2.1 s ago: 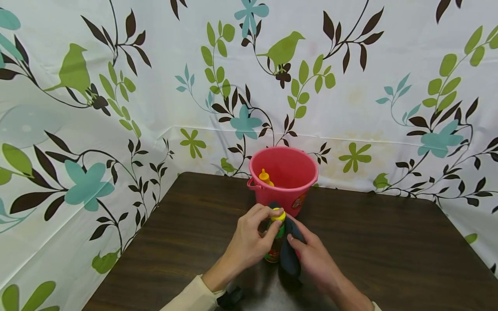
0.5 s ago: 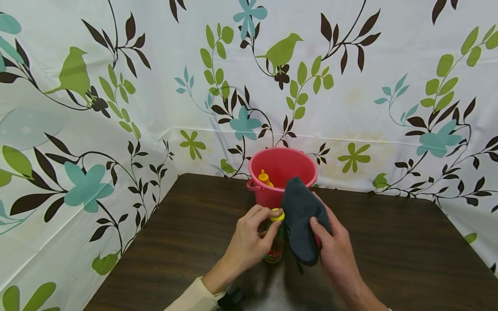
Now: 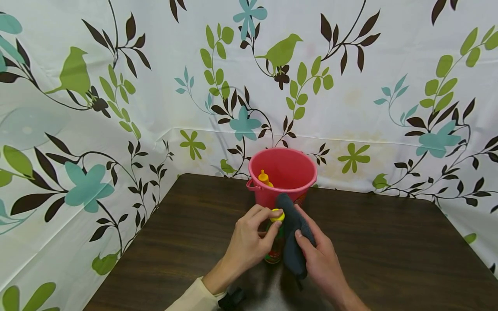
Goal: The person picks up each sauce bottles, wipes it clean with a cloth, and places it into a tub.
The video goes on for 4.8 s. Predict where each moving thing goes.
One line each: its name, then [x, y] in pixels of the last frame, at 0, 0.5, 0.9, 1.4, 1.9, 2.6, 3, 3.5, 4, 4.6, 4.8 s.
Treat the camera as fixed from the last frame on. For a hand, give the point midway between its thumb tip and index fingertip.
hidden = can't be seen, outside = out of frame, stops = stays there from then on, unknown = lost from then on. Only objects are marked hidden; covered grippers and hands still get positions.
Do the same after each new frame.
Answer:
dark gray cloth with pink underside: [295, 237] [287, 236] [285, 236] [287, 255] [293, 246] [293, 247] [291, 253] [293, 232] [301, 215] [302, 221] [299, 229]
right hand: [285, 216] [274, 217] [271, 220] [273, 234] [273, 242] [274, 241] [276, 230] [286, 217] [299, 202] [300, 208] [291, 212]

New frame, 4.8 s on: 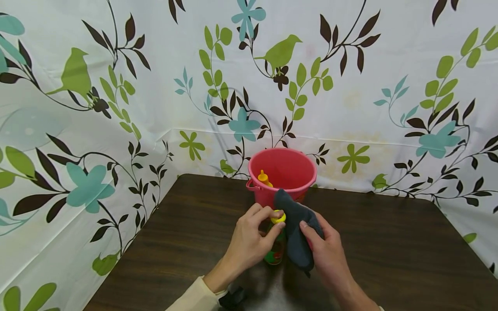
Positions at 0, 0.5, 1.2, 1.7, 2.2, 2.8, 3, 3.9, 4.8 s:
dark gray cloth with pink underside: [298, 230] [291, 243] [285, 248] [286, 261] [289, 253] [290, 251] [289, 253] [292, 247] [299, 229]
right hand: [290, 213] [276, 222] [271, 229] [271, 237] [271, 245] [271, 247] [271, 244] [283, 225] [300, 210]

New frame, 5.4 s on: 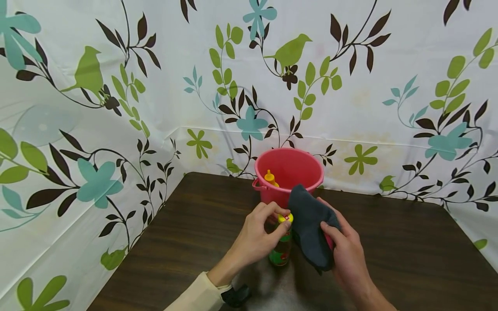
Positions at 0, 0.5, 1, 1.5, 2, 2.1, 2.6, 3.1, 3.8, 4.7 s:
dark gray cloth with pink underside: [312, 226] [299, 241] [292, 243] [292, 256] [298, 249] [298, 249] [295, 258] [299, 243] [306, 218] [306, 231]
right hand: [311, 208] [286, 224] [279, 224] [280, 238] [280, 245] [281, 245] [281, 238] [288, 220] [306, 205] [301, 214]

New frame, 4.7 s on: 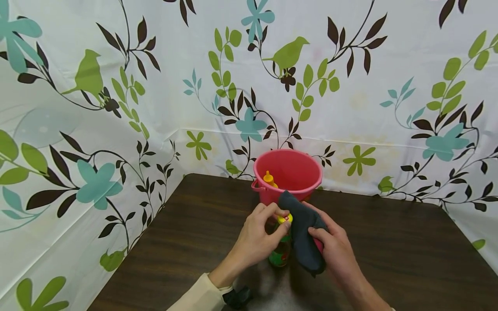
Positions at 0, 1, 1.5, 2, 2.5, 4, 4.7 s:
dark gray cloth with pink underside: [304, 232] [290, 238] [292, 253] [301, 246] [299, 249] [303, 222] [309, 224]
right hand: [299, 214] [276, 224] [278, 241] [279, 245] [280, 242] [302, 209] [306, 211]

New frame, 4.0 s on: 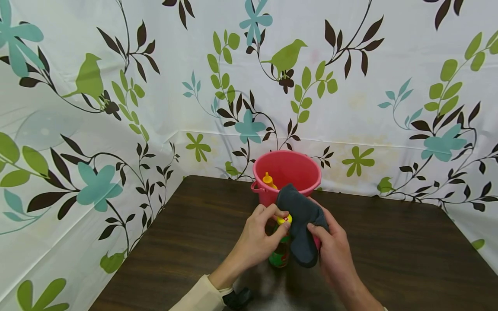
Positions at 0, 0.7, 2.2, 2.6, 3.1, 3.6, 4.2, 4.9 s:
dark gray cloth with pink underside: [302, 223] [307, 225] [289, 239] [289, 249] [291, 256] [301, 247] [301, 251] [296, 247]
right hand: [300, 210] [305, 212] [273, 226] [274, 235] [274, 242] [276, 248] [278, 244] [283, 224]

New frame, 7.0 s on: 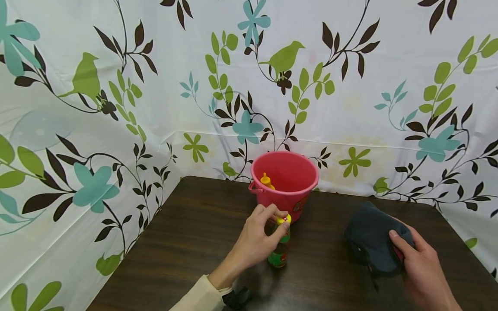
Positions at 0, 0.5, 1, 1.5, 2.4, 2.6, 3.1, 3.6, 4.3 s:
dark gray cloth with pink underside: [377, 239] [416, 246] [397, 255] [376, 263] stops
right hand: [382, 221] [429, 233] unknown

